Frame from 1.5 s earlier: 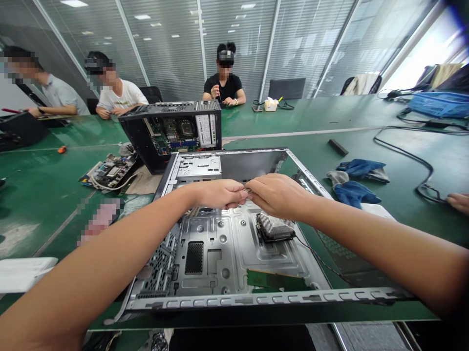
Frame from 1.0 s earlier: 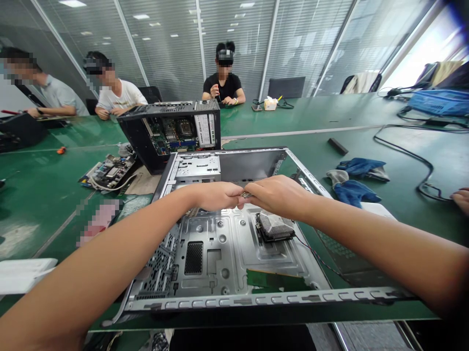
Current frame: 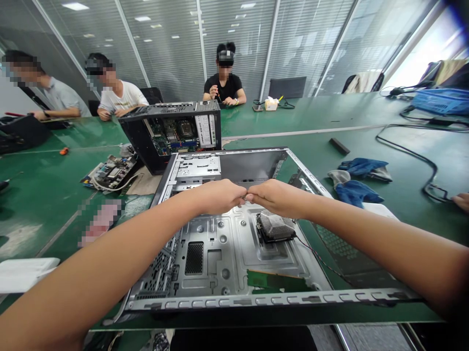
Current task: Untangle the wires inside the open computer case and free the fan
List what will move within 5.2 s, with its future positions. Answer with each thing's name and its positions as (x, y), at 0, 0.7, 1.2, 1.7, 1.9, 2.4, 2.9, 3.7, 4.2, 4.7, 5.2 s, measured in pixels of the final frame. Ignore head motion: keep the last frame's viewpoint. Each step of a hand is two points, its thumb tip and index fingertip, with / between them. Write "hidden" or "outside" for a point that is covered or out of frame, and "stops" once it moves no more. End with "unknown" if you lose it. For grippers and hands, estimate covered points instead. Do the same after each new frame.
bundle of thin multicolored wires: (245, 197) (244, 197) (245, 194) (246, 191) (246, 191) (246, 192) (246, 191) (247, 189) stops
right hand: (247, 197)/(256, 206) (249, 198)/(253, 198) (249, 194)/(254, 197) (249, 192)/(253, 195) (250, 192)/(253, 195) (250, 192)/(253, 194) (250, 192)/(255, 194) (250, 191)/(250, 190) (253, 187)/(255, 194) (257, 185)/(254, 192) (257, 185)/(256, 193)

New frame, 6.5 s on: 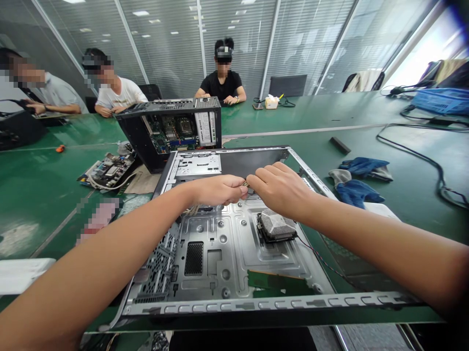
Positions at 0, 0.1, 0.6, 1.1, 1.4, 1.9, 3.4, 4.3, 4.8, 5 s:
bundle of thin multicolored wires: (246, 185) (246, 185) (246, 188) (247, 190) stops
left hand: (251, 193)/(244, 200) (252, 195)/(243, 200) (249, 196)/(244, 203) (244, 200)/(240, 206) (243, 200)/(239, 206) (244, 201)/(238, 206) (245, 202)/(237, 206) (241, 202)/(242, 208) (246, 198)/(240, 206) (246, 197)/(239, 204)
right hand: (259, 183)/(258, 190) (258, 183)/(259, 191) (256, 187)/(260, 193) (254, 193)/(259, 197) (252, 194)/(258, 199) (251, 196)/(259, 202) (250, 195)/(258, 204) (252, 195)/(256, 197) (250, 194)/(257, 198) (249, 193)/(257, 200)

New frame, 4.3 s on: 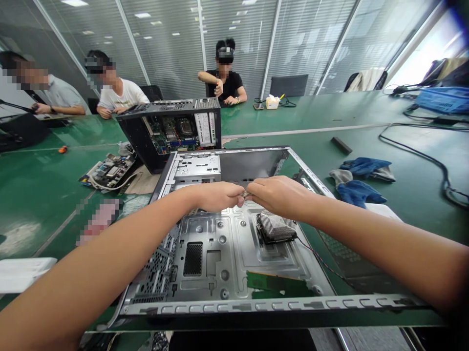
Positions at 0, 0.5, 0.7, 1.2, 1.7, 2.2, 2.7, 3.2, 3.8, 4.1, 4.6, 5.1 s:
bundle of thin multicolored wires: (245, 195) (245, 194) (244, 194) (245, 193) (245, 195) (245, 195) (244, 194) (243, 192) (243, 193) (237, 199) (244, 192) (246, 193)
left hand: (239, 202)/(240, 208) (244, 198)/(238, 206) (245, 198)/(238, 204) (245, 197)/(238, 204) (245, 199)/(238, 205) (244, 200)/(236, 205) (246, 201)/(237, 207) (245, 203)/(239, 210) (246, 203)/(239, 210) (251, 197)/(248, 212) stops

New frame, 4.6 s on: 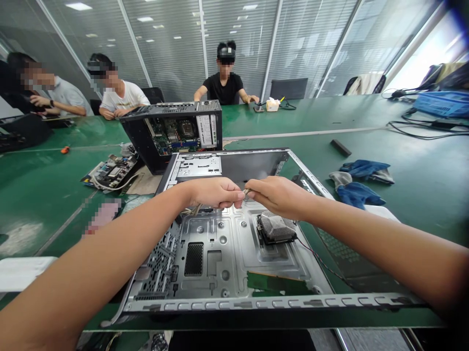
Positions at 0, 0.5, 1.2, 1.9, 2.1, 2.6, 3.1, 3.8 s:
right hand: (248, 194)/(251, 197) (248, 196)/(249, 196) (247, 193)/(257, 200) (248, 195)/(247, 191) (249, 195)/(253, 198) (249, 195)/(254, 196) (249, 196)/(257, 201) (247, 200)/(259, 207)

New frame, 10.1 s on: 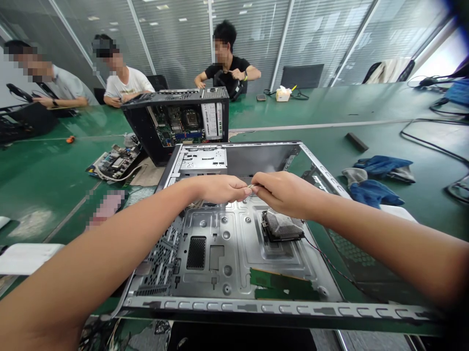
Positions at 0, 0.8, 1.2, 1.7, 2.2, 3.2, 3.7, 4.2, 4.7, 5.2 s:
right hand: (255, 189)/(256, 192) (252, 190)/(263, 199) (253, 191)/(264, 199) (253, 192)/(265, 200) (252, 192)/(265, 201) (252, 194)/(267, 202) (254, 192)/(263, 198) (253, 192)/(264, 198) (254, 192)/(259, 196) (254, 186)/(253, 188)

